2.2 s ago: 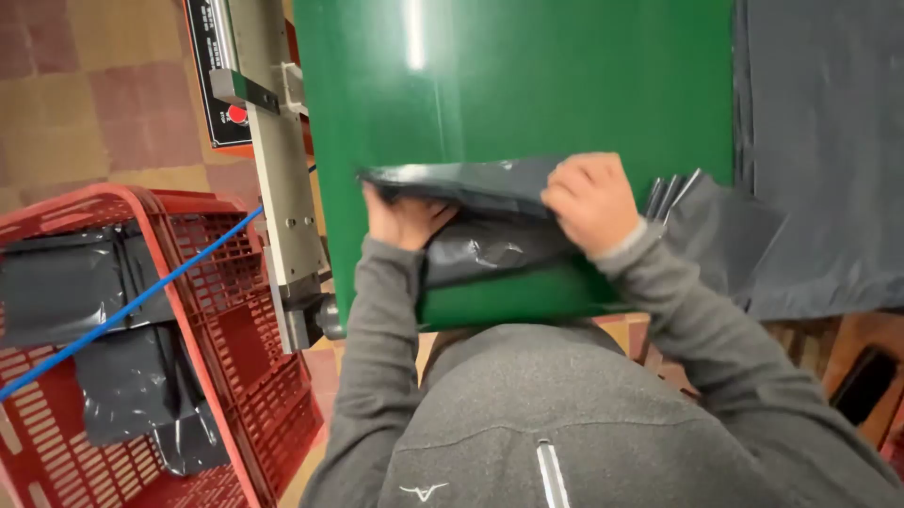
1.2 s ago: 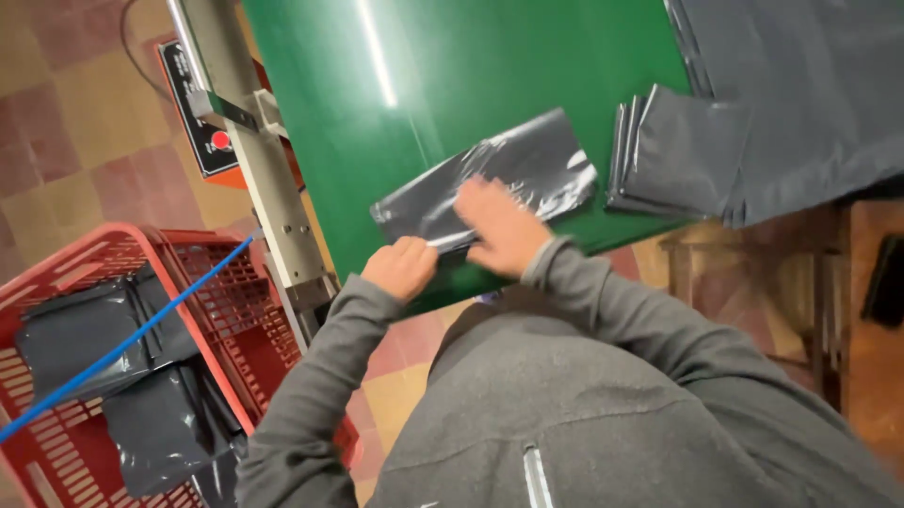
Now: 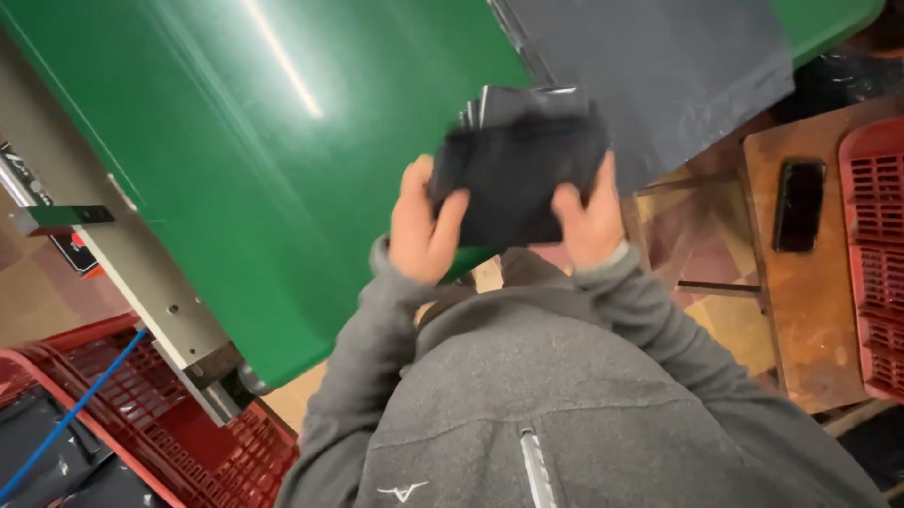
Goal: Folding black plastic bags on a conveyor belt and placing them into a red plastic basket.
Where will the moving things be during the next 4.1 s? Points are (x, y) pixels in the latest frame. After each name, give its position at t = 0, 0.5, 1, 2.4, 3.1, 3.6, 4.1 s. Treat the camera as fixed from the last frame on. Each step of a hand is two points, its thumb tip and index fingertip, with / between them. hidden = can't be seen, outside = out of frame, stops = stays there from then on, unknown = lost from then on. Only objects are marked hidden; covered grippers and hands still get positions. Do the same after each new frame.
black plastic bag: (517, 181) (529, 154) (566, 129) hidden hidden hidden hidden
stack of folded black plastic bags: (520, 103) (520, 103) (527, 148) (554, 141) (540, 207) (408, 231) (428, 220)
black plastic bag: (657, 71) (657, 71) (657, 71) (657, 71) (758, 95) outside outside
left hand: (459, 195)/(447, 177) (422, 167)/(384, 156) (126, 233)/(53, 236) (529, 166)/(482, 156) (505, 228)/(481, 203) (387, 256)/(362, 243) (408, 238)/(382, 204)
right hand: (557, 190)/(567, 153) (548, 152)/(591, 110) (594, 163)/(635, 139) (739, 116)/(733, 127) (857, 78)/(840, 86) outside outside

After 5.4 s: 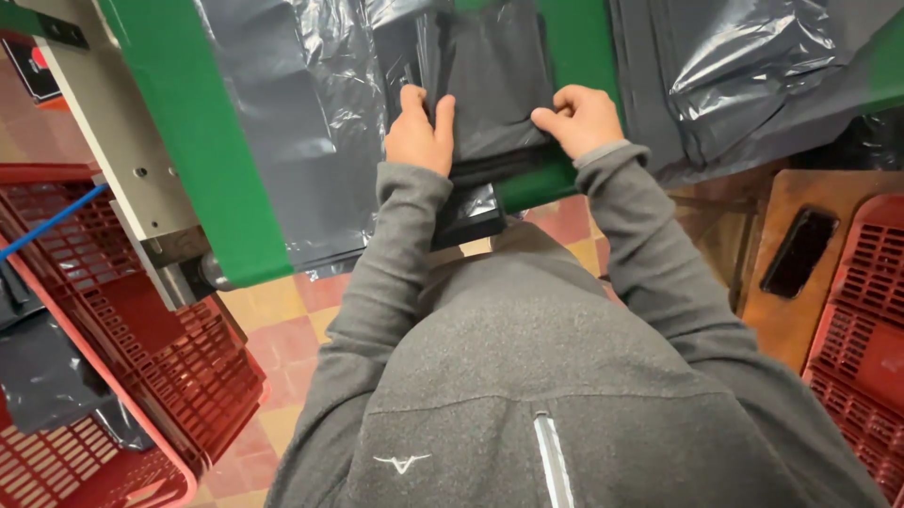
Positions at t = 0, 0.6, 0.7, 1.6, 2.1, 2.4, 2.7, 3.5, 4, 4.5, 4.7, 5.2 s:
stack of folded black plastic bags: (487, 87) (465, 94) (459, 99) (449, 190) outside outside outside outside stops
black plastic bag: (311, 127) (311, 127) (311, 127) (311, 127) (311, 127) (311, 127) (311, 127) (311, 127) (411, 159) (401, 163) (393, 164) (416, 133)
left hand: (446, 98)/(422, 100) (421, 111)/(405, 125) (427, 123)/(405, 134) (439, 208)/(421, 176) outside outside outside (122, 507)/outside (390, 291)/(377, 254) (401, 278)/(395, 262) (403, 287)/(390, 249) (317, 280)/(302, 269)
right hand: (535, 116)/(552, 115) (519, 108)/(521, 84) (518, 123)/(526, 92) (476, 197)/(467, 86) (142, 465)/(74, 454) outside outside (321, 432)/(303, 417) (471, 283)/(463, 226) (481, 237)/(456, 217) (474, 252)/(450, 236) (523, 199)/(519, 176)

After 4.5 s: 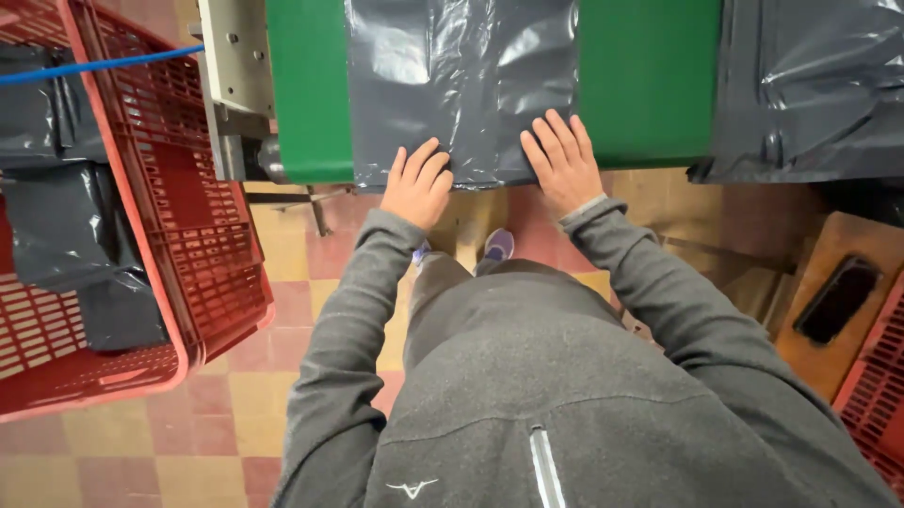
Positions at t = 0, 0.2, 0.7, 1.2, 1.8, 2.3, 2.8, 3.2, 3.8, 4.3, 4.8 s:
black plastic bag: (833, 71) (833, 71) (833, 71) (833, 71) (833, 71) (833, 71) (833, 71) (833, 71) (833, 71) (833, 71) (788, 53)
black plastic bag: (463, 87) (456, 86) (503, 37) (536, 10) outside (473, 66) (496, 74) (512, 94) (525, 87) (428, 29) (385, 10)
left hand: (446, 197)/(447, 175) (447, 206)/(446, 158) (396, 134)/(384, 116) outside outside (349, 42)/(318, 0) (460, 124)/(456, 46) (416, 180)/(408, 170) (473, 68)/(445, 73) (380, 2)/outside outside
right hand: (540, 165)/(525, 133) (534, 175)/(517, 149) (617, 103)/(619, 76) outside outside (545, 124)/(538, 99) (474, 96)/(519, 19) (469, 190)/(468, 132) (534, 128)/(520, 118) (648, 183)/(652, 158) (845, 172)/(839, 175)

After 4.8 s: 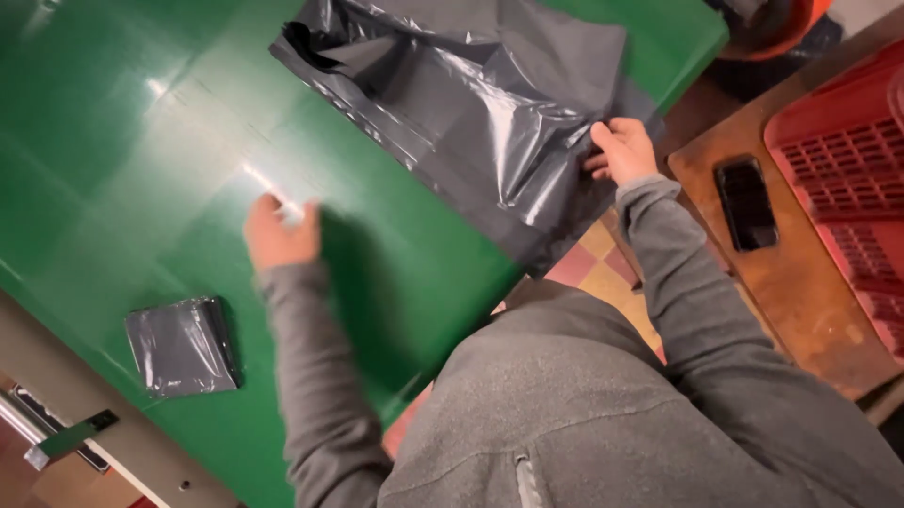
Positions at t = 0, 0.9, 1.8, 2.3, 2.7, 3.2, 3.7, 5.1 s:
black plastic bag: (487, 99) (362, 203) (363, 238) (376, 309) (348, 239) (333, 257) (335, 277) (312, 292)
left hand: (305, 206)/(274, 198) (203, 199)/(206, 199) (440, 307)/(424, 293) (406, 437)/(384, 412) (239, 261)/(235, 248) (268, 309)/(268, 301) (332, 376)/(328, 368) (355, 300)/(316, 290)
right hand: (601, 125)/(610, 122) (485, 232)/(458, 238) (494, 263)/(474, 225) (534, 207)/(566, 159) (388, 151)/(393, 148) (411, 196)/(412, 166) (464, 261)/(467, 243) (353, 249)/(330, 235)

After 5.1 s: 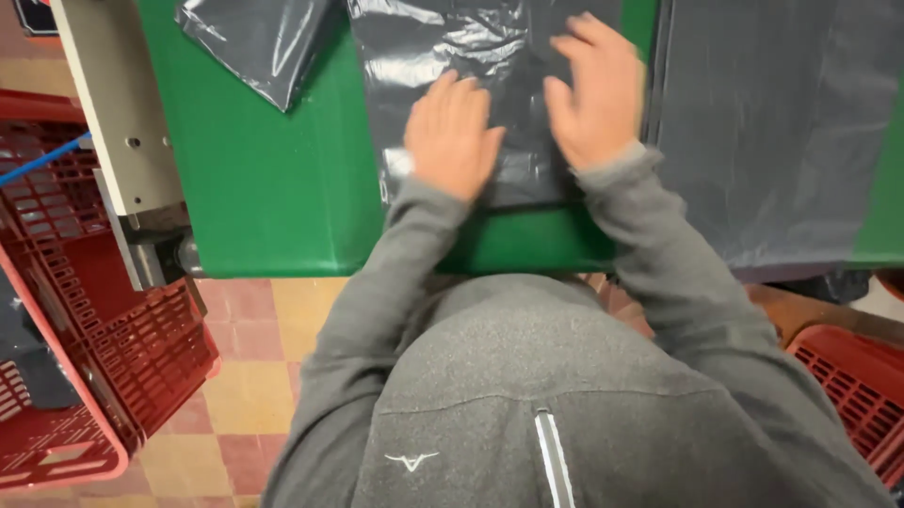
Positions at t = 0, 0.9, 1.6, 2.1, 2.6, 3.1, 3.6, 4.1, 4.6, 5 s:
black plastic bag: (494, 92) (496, 141) (549, 130) (535, 162) (558, 179) (580, 181) (463, 184) stops
black plastic bag: (770, 134) (770, 134) (770, 134) (770, 134) (770, 134) (770, 134) (775, 202) (740, 154) (679, 62) (639, 56)
left hand: (493, 137)/(478, 93) (335, 93)/(413, 94) (539, 132)/(529, 73) (443, 220)/(439, 169) (503, 131)/(499, 172) (500, 131)/(473, 141) (654, 293)/(720, 284) (663, 317)/(701, 318) (594, 10)/outside outside
right hand: (557, 88)/(564, 53) (583, 150)/(570, 135) (487, 99)/(512, 39) (546, 148)/(587, 81) (518, 236)/(510, 226) (586, 224)/(578, 214) (719, 296)/(711, 277) (791, 304)/(801, 296) (850, 36)/outside outside

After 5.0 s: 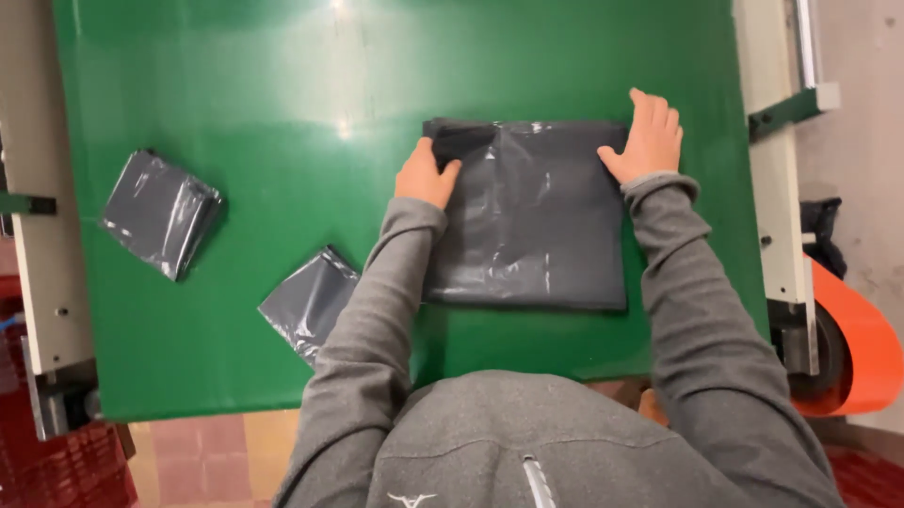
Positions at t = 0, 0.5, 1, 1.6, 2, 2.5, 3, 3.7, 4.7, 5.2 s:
black plastic bag: (311, 299) (311, 299) (311, 299) (311, 299) (311, 299) (311, 299) (311, 299) (311, 299) (399, 349) (305, 314)
black plastic bag: (525, 214) (592, 212) (610, 173) (599, 219) (576, 256) (552, 250) (570, 283) (592, 283) (431, 314) (348, 266)
left hand: (457, 163)/(430, 146) (209, 252)/(175, 252) (127, 223)/(54, 203) (275, 218)/(259, 218) (461, 189)/(521, 209) (495, 283)/(469, 248) (550, 329)/(545, 322) (558, 262)/(538, 255) (403, 313)/(377, 290) (279, 289)/(262, 268)
right hand: (602, 152)/(631, 107) (630, 167)/(643, 132) (645, 153)/(660, 119) (659, 157)/(668, 145) (651, 250)/(648, 241) (613, 286)/(601, 269) (549, 356)/(534, 324) (618, 310)/(611, 310) (440, 344)/(460, 312) (360, 289)/(350, 251)

